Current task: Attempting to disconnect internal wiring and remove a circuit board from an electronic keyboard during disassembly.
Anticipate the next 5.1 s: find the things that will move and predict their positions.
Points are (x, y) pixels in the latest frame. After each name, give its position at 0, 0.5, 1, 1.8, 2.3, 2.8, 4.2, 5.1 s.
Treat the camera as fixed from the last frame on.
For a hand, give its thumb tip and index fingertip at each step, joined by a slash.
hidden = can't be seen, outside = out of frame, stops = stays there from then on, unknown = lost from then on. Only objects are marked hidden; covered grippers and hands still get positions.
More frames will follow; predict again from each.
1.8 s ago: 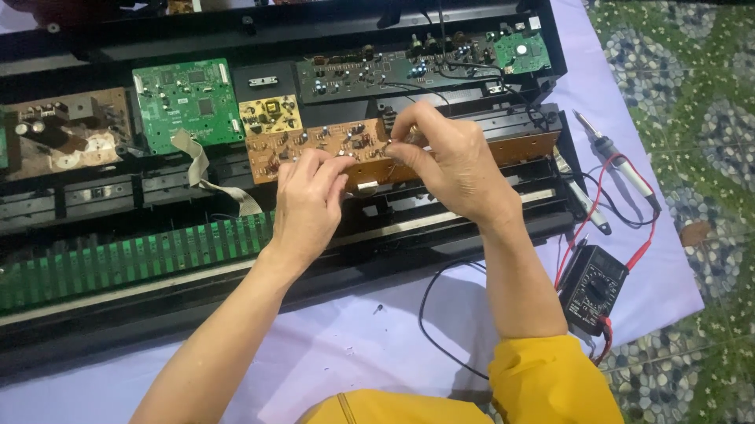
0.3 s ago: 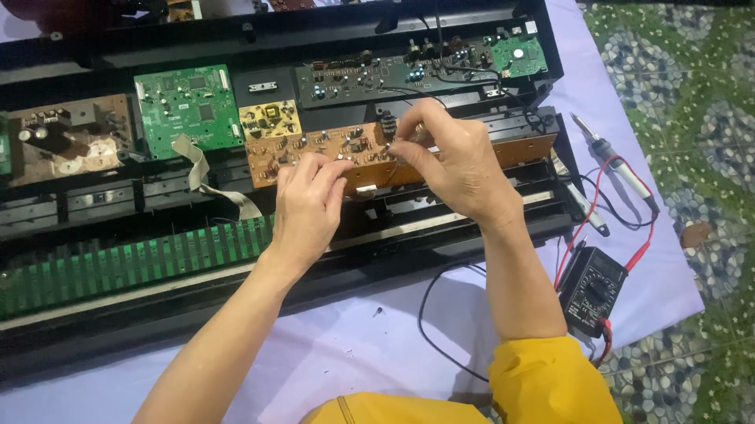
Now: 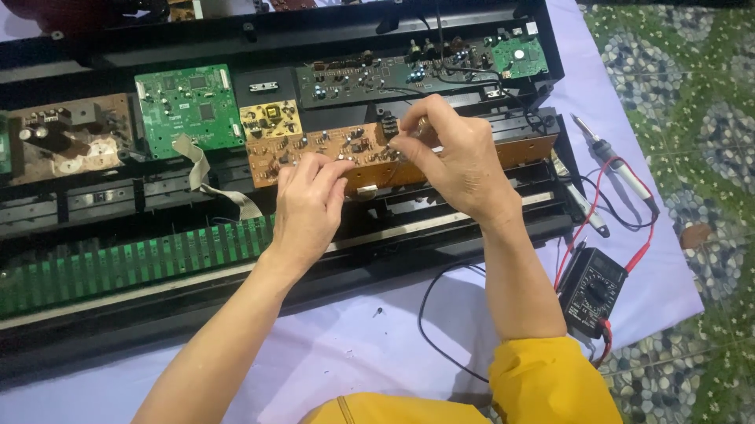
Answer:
right hand: (394, 139)/(399, 127) (391, 140)/(398, 128) (393, 148)/(396, 140) (394, 141)/(399, 135) (396, 151)/(395, 144) (393, 150)/(392, 143) (400, 139)/(404, 132) (395, 140)/(399, 130)

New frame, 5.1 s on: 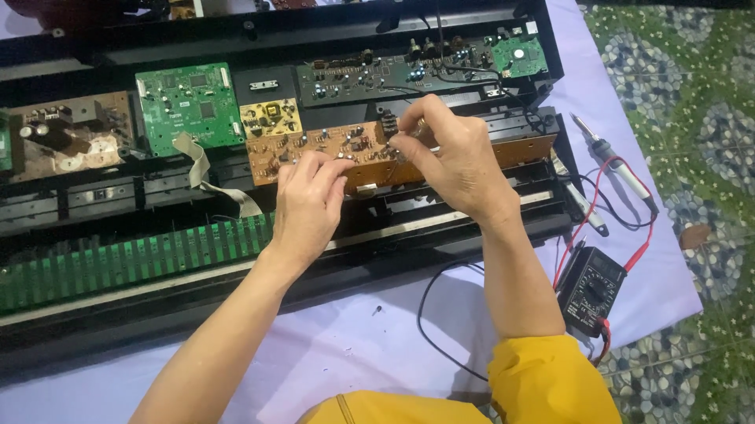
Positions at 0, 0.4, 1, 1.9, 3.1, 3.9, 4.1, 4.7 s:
thin black wire: (396, 160) (401, 158) (395, 165) (400, 158) (401, 158) (406, 151) (417, 147) (416, 147)
right hand: (395, 138)/(399, 128) (401, 136)/(406, 127) (396, 148)/(395, 140) (398, 136)/(405, 126) (399, 134)/(404, 127) (405, 132)/(409, 125) (426, 124)/(428, 116) (425, 128)/(424, 118)

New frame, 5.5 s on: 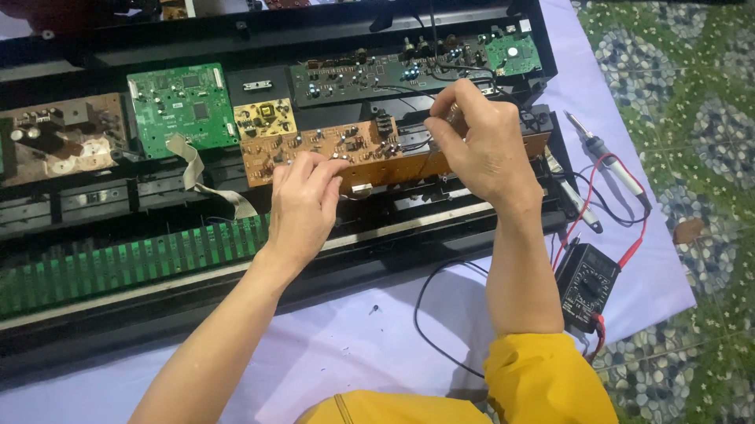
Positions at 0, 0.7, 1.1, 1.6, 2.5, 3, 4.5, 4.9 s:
right hand: (431, 124)/(431, 114) (421, 142)/(418, 135) (429, 131)/(426, 122) (429, 123)/(440, 118) (428, 132)/(429, 122) (426, 129)/(426, 122) (416, 141)/(415, 134) (417, 135)/(415, 128)

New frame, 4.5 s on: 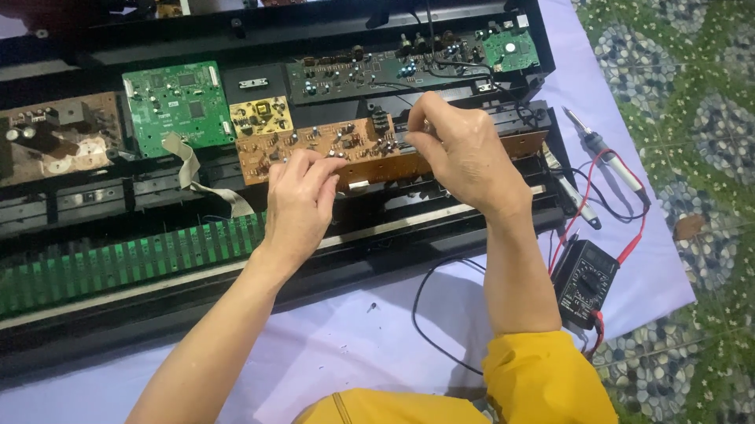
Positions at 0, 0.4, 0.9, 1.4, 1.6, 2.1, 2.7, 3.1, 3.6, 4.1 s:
thin black wire: (405, 147) (406, 146) (392, 158) (387, 161) (386, 166) (386, 163) (383, 164) (383, 168) (387, 162) (386, 162)
right hand: (412, 138)/(411, 131) (413, 132)/(410, 125) (393, 138)/(394, 132) (385, 140)/(387, 132) (384, 148)/(385, 143) (386, 145)/(385, 139) (378, 148)/(383, 142) (382, 152)/(382, 150) (385, 140)/(384, 135) (384, 144)/(385, 138)

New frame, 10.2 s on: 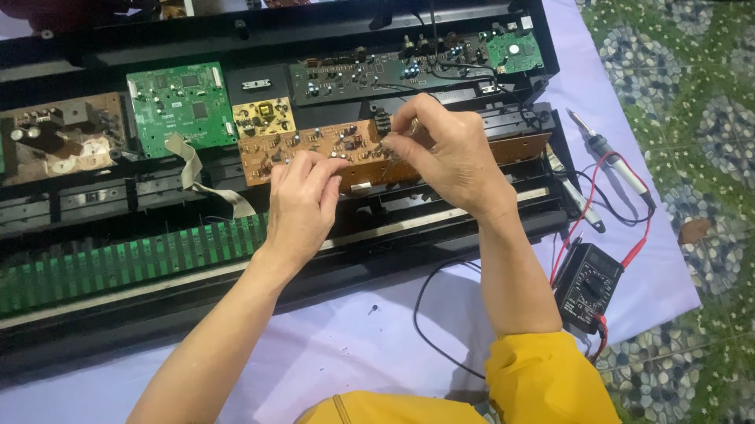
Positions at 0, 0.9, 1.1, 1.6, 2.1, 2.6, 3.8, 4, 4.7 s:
right hand: (386, 140)/(392, 130) (385, 143)/(386, 134) (388, 151)/(384, 144) (390, 149)/(384, 141) (388, 146)/(386, 136) (391, 140)/(390, 132) (389, 145)/(386, 139) (391, 150)/(385, 144) (392, 162)/(377, 158)

